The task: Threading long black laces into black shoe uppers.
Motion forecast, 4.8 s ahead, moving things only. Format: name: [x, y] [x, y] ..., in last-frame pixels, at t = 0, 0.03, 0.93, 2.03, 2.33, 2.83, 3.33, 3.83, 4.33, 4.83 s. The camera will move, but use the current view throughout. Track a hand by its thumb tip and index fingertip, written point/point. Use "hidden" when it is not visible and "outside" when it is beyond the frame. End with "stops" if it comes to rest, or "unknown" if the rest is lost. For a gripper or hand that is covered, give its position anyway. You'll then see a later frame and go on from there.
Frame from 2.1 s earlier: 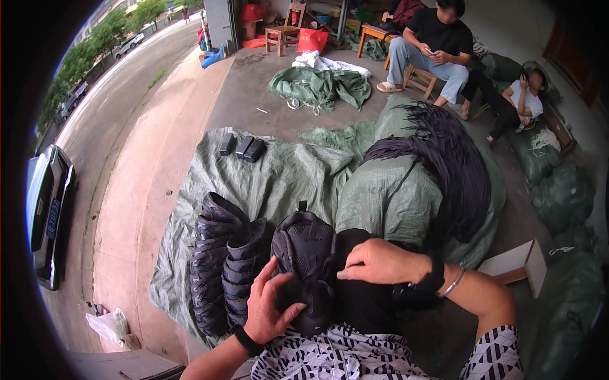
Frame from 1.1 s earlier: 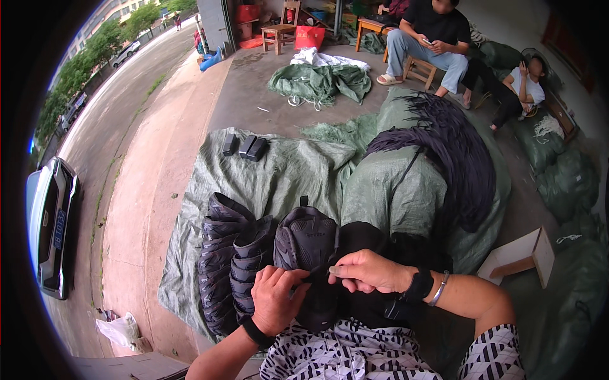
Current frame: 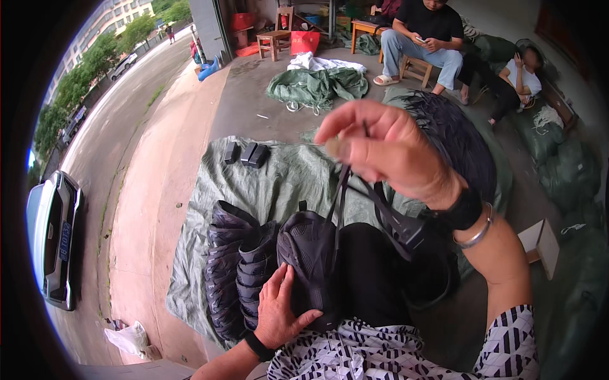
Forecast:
long black lace: [340, 195] [332, 198] [316, 262] [263, 293] [287, 281] [295, 276] [307, 277] [314, 277] [319, 268] [300, 277]
left hand: [319, 314]/[290, 268] [317, 311]/[289, 267] [180, 247]/[185, 252] [134, 314]/[139, 314] [176, 291]/[178, 285] [258, 269]/[264, 270] [292, 286]/[291, 293] [297, 284]/[297, 288] [294, 276]/[294, 283] [295, 280]/[288, 272]
right hand: [351, 126]/[340, 120] [339, 151]/[327, 144] [485, 180]/[475, 172] [337, 271]/[341, 270] [339, 267]/[342, 266] [341, 267]/[342, 267] [341, 272]/[339, 263] [333, 265]/[333, 268] [326, 233]/[325, 237] [302, 275]/[297, 270]

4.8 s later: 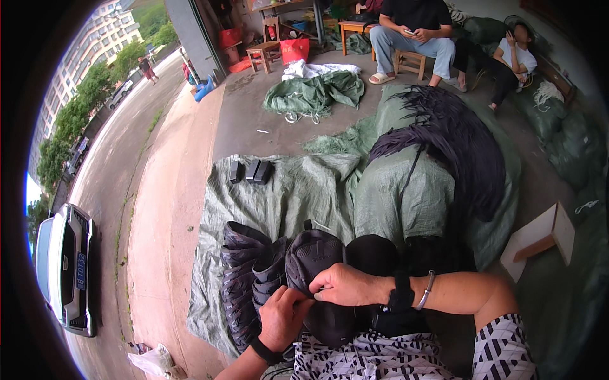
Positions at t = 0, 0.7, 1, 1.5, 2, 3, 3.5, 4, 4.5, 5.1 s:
long black lace: [314, 299] [306, 294] [307, 295] [307, 293] [299, 296] [344, 283] [332, 289] [340, 277] stops
left hand: [309, 302]/[302, 295] [299, 303]/[302, 293] [304, 301]/[306, 294] [309, 301]/[303, 292] [297, 283]/[299, 261] [238, 292]/[243, 298] [309, 303]/[309, 297] [315, 309]/[302, 309] [315, 302]/[307, 298] [313, 308]/[310, 306]
right hand: [316, 297]/[310, 292] [318, 294]/[316, 293] [316, 291]/[310, 290] [315, 292]/[313, 290] [289, 349]/[290, 341] [464, 196]/[463, 191] [350, 269]/[352, 268] [364, 246]/[367, 243] unknown

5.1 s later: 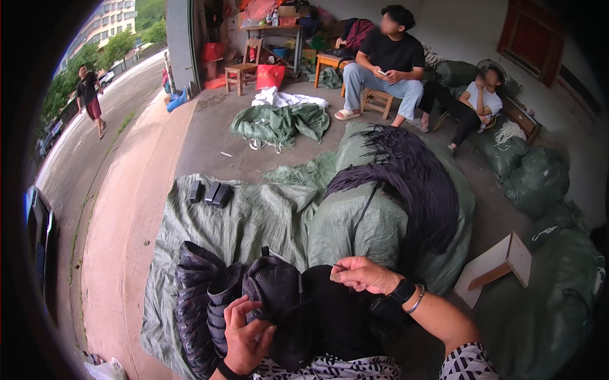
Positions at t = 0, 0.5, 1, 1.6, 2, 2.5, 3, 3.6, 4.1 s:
long black lace: [300, 304] [309, 300] [311, 296] [310, 296] [281, 318] [290, 322] [268, 311] [283, 312] [286, 317]
left hand: [272, 330]/[269, 328] [280, 333]/[277, 332] [281, 328]/[270, 326] [265, 317]/[258, 311] [263, 320]/[253, 316] [255, 319]/[248, 313] [197, 300]/[190, 292] [186, 308]/[185, 303] [271, 322]/[270, 312]
right hand: [334, 277]/[334, 276] [338, 283]/[344, 287] [345, 272]/[361, 275] [370, 252]/[381, 258] [305, 322]/[305, 318] [328, 328]/[329, 322] [334, 325]/[326, 321] [316, 297]/[320, 294] [308, 323]/[306, 311]

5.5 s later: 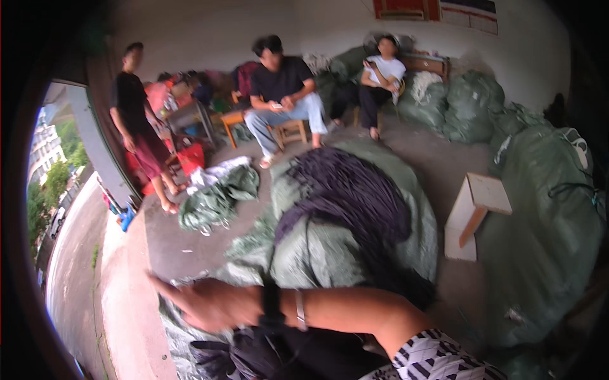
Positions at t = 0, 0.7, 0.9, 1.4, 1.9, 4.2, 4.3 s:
black shoe upper: [266, 353] [254, 354] [258, 354] [253, 350] [255, 344] [260, 355] [259, 356]
right hand: [190, 317]/[158, 266] [335, 251]/[334, 241] [315, 347]/[295, 332] [299, 348]/[279, 329] [287, 353]/[290, 342] [303, 364]/[294, 355] [304, 365]/[298, 356]

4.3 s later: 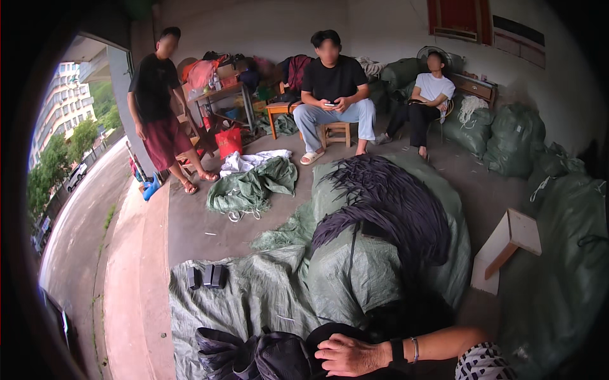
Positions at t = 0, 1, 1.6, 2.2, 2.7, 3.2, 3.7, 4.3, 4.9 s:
black shoe upper: [283, 358] [275, 355] [275, 355] [281, 358] [290, 366] [296, 371] [295, 371] [294, 372] [275, 347]
long black lace: hidden [379, 356] [383, 356] [358, 363] [312, 370] [305, 377] [304, 378] outside hidden
left hand: outside outside outside [244, 379]/[247, 375] outside outside outside outside outside
right hand: [331, 373]/[326, 364] [476, 275]/[470, 280] [479, 285]/[480, 279] [340, 256]/[339, 260] [328, 352]/[330, 348] [326, 368]/[329, 364] [325, 364]/[327, 361] [323, 365]/[326, 363] [303, 372]/[286, 360]

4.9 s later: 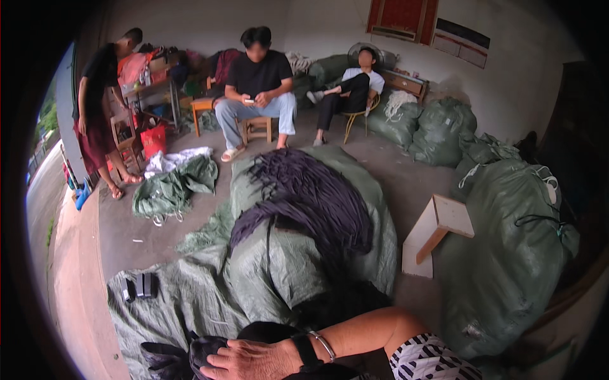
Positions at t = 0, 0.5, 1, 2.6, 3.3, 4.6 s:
black shoe upper: [209, 353] [219, 364] [224, 365] [216, 364] [217, 365] outside
long black lace: hidden hidden [250, 379] hidden [227, 378] outside
right hand: [240, 377]/[220, 366] [294, 288]/[289, 248] [290, 347]/[282, 332] outside/[250, 375] [254, 371]/[252, 364] [227, 379]/[227, 379]

